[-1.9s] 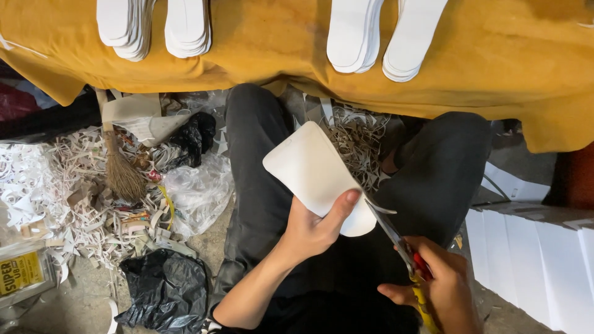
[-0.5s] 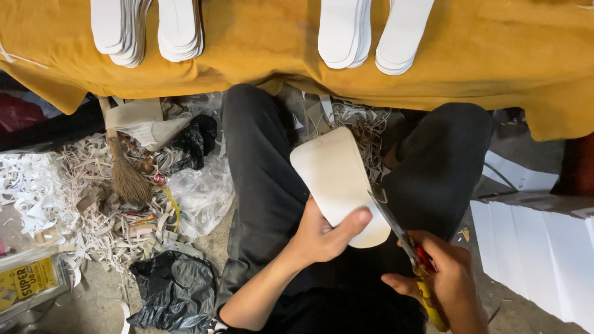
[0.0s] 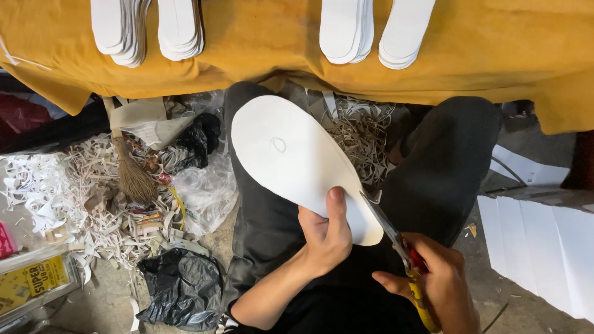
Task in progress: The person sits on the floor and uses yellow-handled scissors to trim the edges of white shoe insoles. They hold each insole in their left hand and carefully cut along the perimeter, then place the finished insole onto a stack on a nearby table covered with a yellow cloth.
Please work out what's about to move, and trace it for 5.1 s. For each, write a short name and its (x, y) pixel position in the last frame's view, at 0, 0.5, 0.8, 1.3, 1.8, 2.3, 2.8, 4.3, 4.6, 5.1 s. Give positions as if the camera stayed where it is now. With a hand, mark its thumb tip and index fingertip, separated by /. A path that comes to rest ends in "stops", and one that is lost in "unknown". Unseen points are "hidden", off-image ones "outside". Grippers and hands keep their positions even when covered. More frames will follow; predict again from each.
yellow and red handled scissors: (405, 256) (400, 258) (398, 262) (399, 263) (396, 263) (396, 266) (395, 262) (399, 266) (395, 262) (393, 258)
white trimmed insole: (304, 169) (310, 173) (315, 174) (323, 180) (306, 170) (307, 175) (302, 174) (331, 184) (327, 189) (327, 189)
left hand: (336, 190)/(332, 219) (343, 197)/(337, 227) (343, 194)/(337, 224) (346, 205)/(337, 230) (335, 188)/(342, 191) (334, 193)/(340, 202) (326, 190)/(332, 213) (340, 202)/(327, 229) (348, 191)/(352, 188) (351, 195)/(349, 195)
right hand: (373, 273)/(399, 247) (372, 278)/(391, 246) (367, 273)/(386, 253) (371, 279)/(384, 250) (367, 286)/(381, 247) (369, 283)/(382, 251) (368, 290)/(381, 245) (372, 284)/(384, 264) (371, 289)/(384, 242) (371, 286)/(380, 242)

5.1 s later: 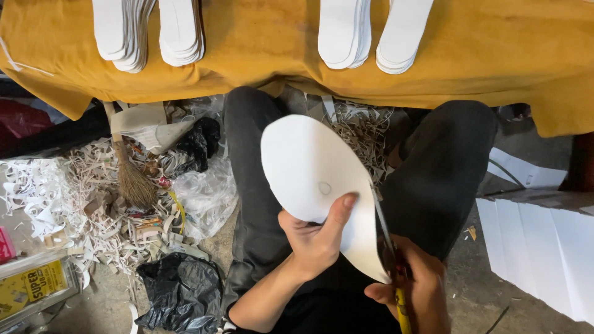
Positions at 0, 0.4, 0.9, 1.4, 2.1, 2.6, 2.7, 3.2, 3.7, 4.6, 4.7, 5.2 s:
yellow and red handled scissors: (393, 260) (392, 258) (396, 257) (425, 231) (430, 156) (421, 156) (416, 156) (421, 152) (411, 166) (426, 167) (425, 167) (440, 158)
white trimmed insole: (327, 192) (327, 195) (331, 195) (324, 175) (401, 18) (416, 9) (416, 8) (412, 3) outside (411, 9) stops
left hand: (350, 198)/(348, 197) (348, 200)/(346, 198) (353, 201)/(351, 204) (337, 179)/(338, 186) (408, 6)/outside outside outside (438, 1)/outside (429, 7)/outside (433, 225)/(407, 157) (424, 215)/(420, 167) (527, 196)/(475, 114)
right hand: (371, 288)/(379, 245) (365, 280)/(377, 251) (363, 275)/(381, 251) (412, 251)/(402, 230) (420, 152)/(409, 155) (406, 157)/(401, 159) (401, 158)/(399, 159) (406, 151)/(401, 153) (404, 159)/(394, 176) (416, 162)/(403, 160) (411, 167)/(407, 155) (425, 160)/(411, 178)

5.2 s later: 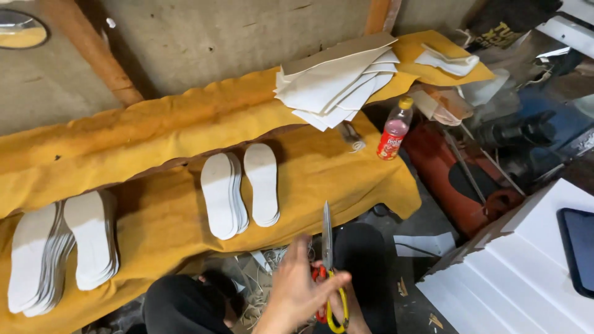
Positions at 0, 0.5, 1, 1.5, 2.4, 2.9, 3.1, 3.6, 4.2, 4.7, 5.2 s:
yellow and red handled scissors: (329, 269) (334, 267) (324, 270) (313, 295) outside outside outside outside outside outside outside
white sheet with traced insole outline: (329, 76) (335, 73) (304, 21) (273, 305) outside outside outside outside outside outside outside
left hand: (353, 276)/(309, 236) (337, 61)/(317, 56) (277, 66)/(279, 47) outside outside outside outside outside outside outside outside
right hand: (319, 275)/(318, 294) (325, 271)/(315, 269) (315, 276)/(306, 272) (297, 321)/(294, 296) outside outside outside outside outside outside outside

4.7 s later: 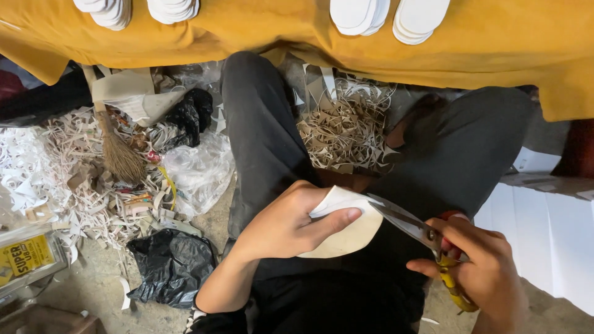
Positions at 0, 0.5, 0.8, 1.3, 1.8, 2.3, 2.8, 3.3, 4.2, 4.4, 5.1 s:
yellow and red handled scissors: (432, 241) (427, 242) (434, 233) (394, 234) (398, 241) (405, 238) (408, 243) (408, 243) (409, 234) stops
white sheet with traced insole outline: (342, 224) (336, 225) (339, 209) (316, 186) (287, 204) (293, 191) (287, 185) (284, 189) (285, 154) (289, 149) (298, 140)
left hand: (358, 214)/(332, 225) (355, 215)/(328, 223) (263, 211)/(322, 218) (362, 233)/(377, 218) (369, 194)/(385, 219) (370, 192)/(387, 207) (376, 196)/(385, 211) (373, 195)/(384, 213) (363, 188)/(354, 182) (363, 186)/(361, 189) (349, 171)/(345, 167)
right hand: (410, 267)/(432, 224) (406, 271)/(423, 224) (409, 254)/(432, 218) (367, 251)/(386, 214) (371, 262)/(388, 214) (379, 252)/(393, 224) (381, 255)/(393, 227) (384, 262)/(394, 222) (384, 253)/(399, 225) (383, 255)/(395, 227) (383, 256)/(391, 225)

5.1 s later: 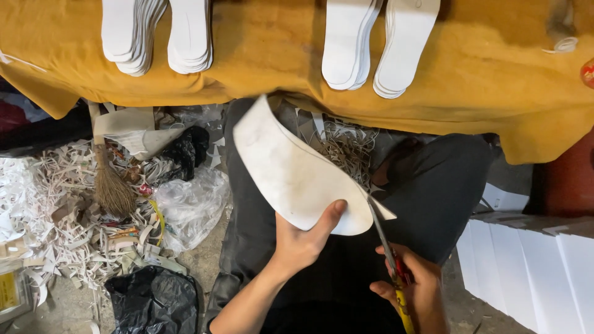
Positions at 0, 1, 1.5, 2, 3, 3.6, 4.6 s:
white sheet with traced insole outline: (297, 174) (297, 166) (310, 167) (318, 163) (321, 159) (323, 161) (330, 169)
left hand: (341, 201)/(337, 197) (348, 213)/(345, 197) (352, 211)/(348, 197) (342, 213)/(344, 193) (350, 210)/(348, 213) (346, 204)/(334, 224) (350, 210)/(349, 214)

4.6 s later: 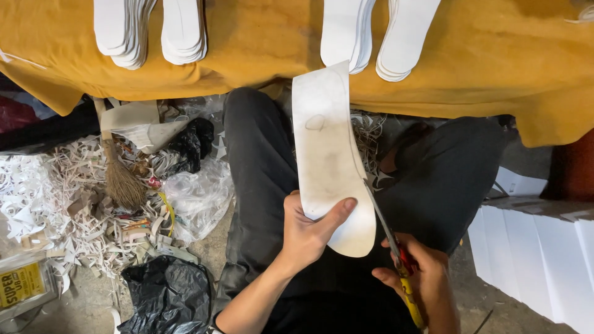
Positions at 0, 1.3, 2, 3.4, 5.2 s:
yellow and red handled scissors: (396, 252) (391, 256) (386, 261) (395, 288) hidden
white sheet with traced insole outline: (329, 160) (332, 171) (334, 183) (353, 195) (368, 219)
left hand: (351, 202)/(350, 207) (344, 192)/(321, 226) (348, 206)/(322, 241) (361, 188)/(337, 219) (374, 183)/(357, 207)
right hand: (372, 270)/(386, 248) (368, 273)/(379, 246) (364, 266)/(366, 245) (383, 263)/(372, 255) unknown

